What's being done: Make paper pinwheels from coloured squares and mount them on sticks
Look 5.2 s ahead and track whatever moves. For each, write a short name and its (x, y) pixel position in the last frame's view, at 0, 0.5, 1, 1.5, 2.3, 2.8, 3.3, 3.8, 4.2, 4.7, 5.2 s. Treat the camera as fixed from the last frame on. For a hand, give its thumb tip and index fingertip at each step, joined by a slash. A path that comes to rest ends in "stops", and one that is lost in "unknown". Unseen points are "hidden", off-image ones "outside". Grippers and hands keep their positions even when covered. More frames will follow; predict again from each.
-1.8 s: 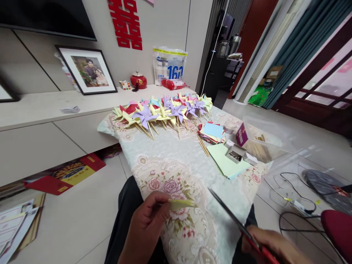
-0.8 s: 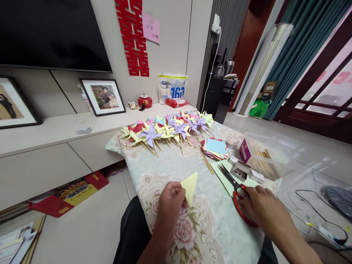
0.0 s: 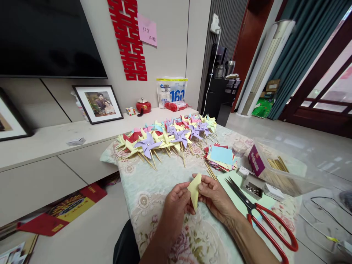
yellow pinwheel paper: (194, 190) (194, 190) (194, 191) (194, 190) (195, 192) (190, 193) (187, 193) (184, 194) (186, 193) (185, 192) (187, 202)
left hand: (193, 189)/(193, 185) (201, 197)/(196, 188) (202, 199)/(195, 188) (201, 199)/(191, 187) (199, 199)/(191, 188) (193, 193)/(191, 188) (186, 189)/(187, 183) (183, 187)/(187, 187) (186, 189)/(187, 187) (187, 191)/(187, 186) (194, 200)/(189, 186)
right hand: (197, 186)/(193, 177) (197, 188)/(193, 177) (196, 190)/(194, 178) (199, 190)/(196, 177) (201, 191)/(197, 175) (199, 191)/(197, 176) (199, 191)/(194, 185) (200, 191)/(195, 191) (200, 187)/(200, 192) (200, 190)/(199, 193) (203, 191)/(200, 195)

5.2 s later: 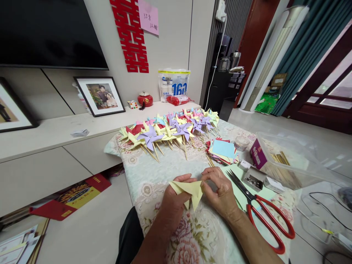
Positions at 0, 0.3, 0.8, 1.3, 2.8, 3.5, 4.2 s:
yellow pinwheel paper: (189, 191) (188, 188) (197, 191) (205, 174) (202, 183) (186, 170) (186, 170)
left hand: (196, 189)/(191, 177) (193, 184)/(191, 179) (200, 189)/(201, 184) (176, 168)/(189, 167) (208, 185)/(207, 175) (190, 170)/(187, 163) (192, 171)/(189, 166)
right hand: (204, 181)/(202, 185) (202, 180)/(203, 184) (201, 184)/(199, 165) (212, 169)/(215, 158) (207, 176)/(208, 158) (202, 185)/(193, 185) (196, 186)/(193, 189)

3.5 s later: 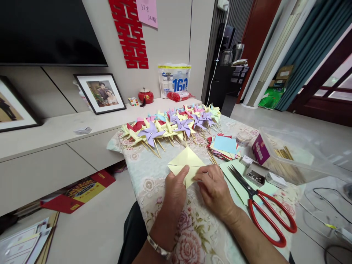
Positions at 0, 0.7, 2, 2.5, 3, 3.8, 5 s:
yellow pinwheel paper: (187, 166) (187, 165) (194, 169) (194, 170) (193, 177) (201, 189) (203, 178)
left hand: (191, 165)/(188, 158) (193, 167)/(190, 162) (197, 174)/(199, 175) (200, 176)/(200, 175) (194, 181)/(197, 179) (192, 188)/(192, 189) (205, 174)/(201, 179)
right hand: (203, 180)/(194, 180) (197, 181)/(194, 184) (203, 177)/(205, 183) (203, 176)/(204, 184) (217, 165)/(216, 153) (204, 188)/(195, 165) (206, 179)/(204, 156)

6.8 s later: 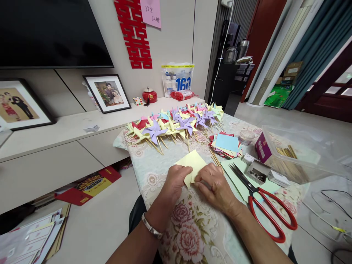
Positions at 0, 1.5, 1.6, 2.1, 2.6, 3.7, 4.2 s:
yellow pinwheel paper: (191, 166) (194, 170) (194, 170) (195, 170) (195, 170) (200, 186) (201, 187)
left hand: (194, 171)/(189, 175) (198, 174)/(197, 177) (198, 174)/(197, 177) (199, 175)/(196, 179) (198, 176)/(194, 182) (193, 188)/(191, 186) (195, 187)/(194, 186)
right hand: (197, 182)/(197, 185) (204, 175)/(205, 182) (204, 175)/(205, 181) (204, 176)/(205, 182) (202, 176)/(204, 182) (201, 186)/(197, 161) (203, 186)/(197, 161)

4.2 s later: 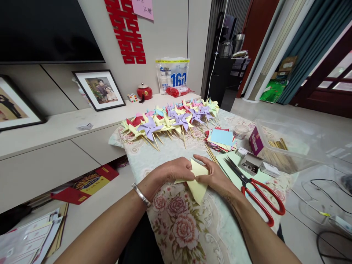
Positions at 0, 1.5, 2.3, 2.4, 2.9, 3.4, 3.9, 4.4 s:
yellow pinwheel paper: (196, 180) (197, 170) (186, 161) (186, 161) (189, 164) (191, 167) stops
left hand: (190, 181)/(189, 179) (199, 171)/(200, 172) (188, 162)/(185, 164) (188, 162)/(185, 164) (191, 167)/(191, 171) (194, 169)/(194, 169) stops
right hand: (198, 179)/(192, 156) (197, 168)/(198, 151) (197, 176)/(191, 174) (195, 175)/(191, 176) (195, 172)/(195, 177) (197, 170)/(198, 174) stops

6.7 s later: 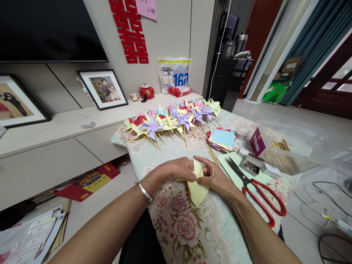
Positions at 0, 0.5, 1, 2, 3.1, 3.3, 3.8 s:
yellow pinwheel paper: (196, 180) (198, 172) (198, 172) (188, 162) (192, 165) stops
left hand: (192, 181)/(189, 178) (198, 170)/(201, 171) (201, 173)/(202, 172) (189, 164)/(188, 165) (194, 168)/(193, 167) stops
right hand: (198, 181)/(193, 158) (201, 172)/(202, 151) (199, 172)/(197, 153) (194, 173)/(192, 175) (199, 170)/(200, 175) stops

